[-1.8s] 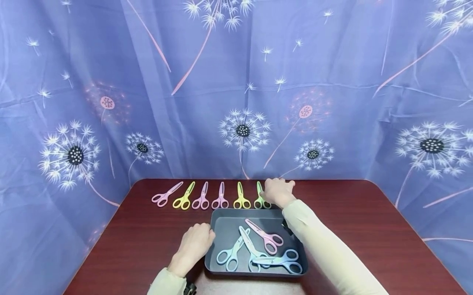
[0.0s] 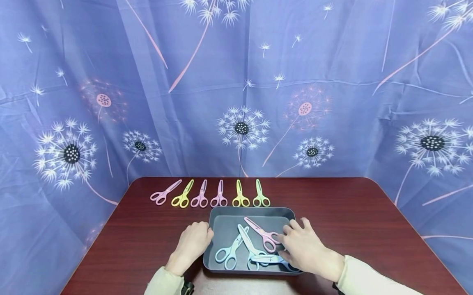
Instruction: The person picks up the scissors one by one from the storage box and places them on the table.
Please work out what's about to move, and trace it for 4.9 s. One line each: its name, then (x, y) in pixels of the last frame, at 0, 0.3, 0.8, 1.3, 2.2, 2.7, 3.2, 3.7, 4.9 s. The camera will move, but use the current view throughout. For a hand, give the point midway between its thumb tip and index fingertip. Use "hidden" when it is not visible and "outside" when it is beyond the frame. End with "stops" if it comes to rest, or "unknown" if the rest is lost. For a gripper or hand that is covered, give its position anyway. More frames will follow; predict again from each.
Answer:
blue scissors: (273, 260) (273, 260) (273, 260) (276, 259) (275, 261) (274, 259) (275, 251) (276, 231) (284, 241)
right hand: (283, 248) (288, 253) (289, 257) (293, 259) (295, 262) (294, 261) (294, 251) (292, 234) (287, 233)

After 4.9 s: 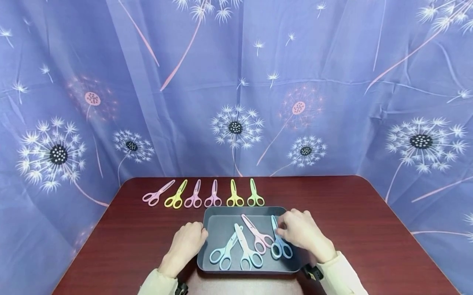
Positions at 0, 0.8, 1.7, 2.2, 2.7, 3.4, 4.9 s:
blue scissors: (279, 240) (269, 239) (275, 219) (277, 205) (278, 194) stops
right hand: (281, 231) (283, 247) (290, 230) (290, 218) (288, 204) (286, 196) (283, 198)

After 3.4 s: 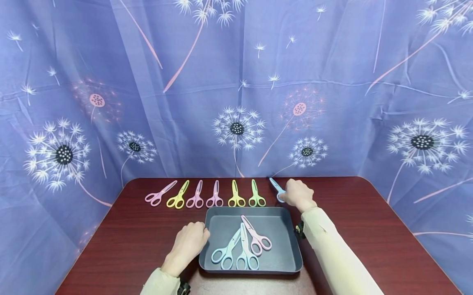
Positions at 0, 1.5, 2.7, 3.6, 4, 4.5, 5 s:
right hand: (288, 197) (285, 198) (285, 195) (283, 194) (282, 203) (273, 228) (266, 240)

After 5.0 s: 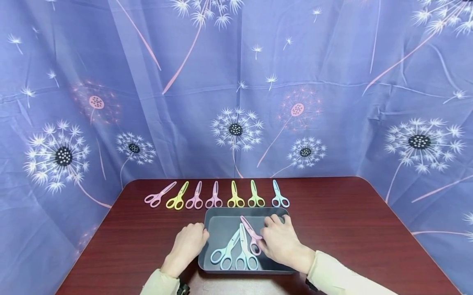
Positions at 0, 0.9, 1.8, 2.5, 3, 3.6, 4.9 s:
pink scissors: (253, 236) (253, 235) (257, 238) (265, 221) (274, 200) (292, 189) (298, 193)
right hand: (265, 240) (265, 245) (270, 247) (277, 233) (286, 214) (300, 200) (305, 200)

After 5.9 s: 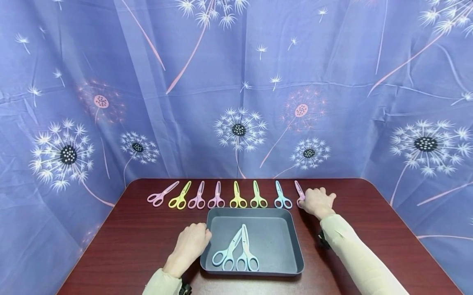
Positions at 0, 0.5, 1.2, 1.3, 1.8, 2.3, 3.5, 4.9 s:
light blue scissors: (246, 251) (246, 251) (246, 251) (246, 251) (246, 251) (246, 251) (246, 243) (251, 233)
right hand: (308, 202) (307, 199) (281, 201) (276, 204) (259, 228) (254, 258) (260, 254) (266, 242)

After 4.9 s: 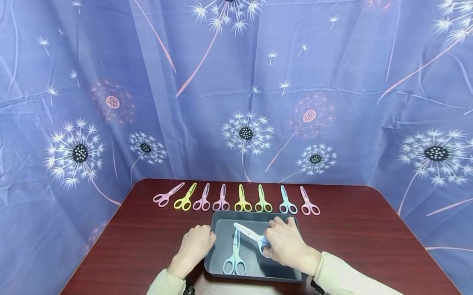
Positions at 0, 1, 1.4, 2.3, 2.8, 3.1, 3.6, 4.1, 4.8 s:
light blue scissors: (256, 238) (279, 200) (295, 187) (329, 190) (330, 198) (329, 200) stops
right hand: (271, 247) (293, 212) (307, 199) (336, 202) (338, 209) stops

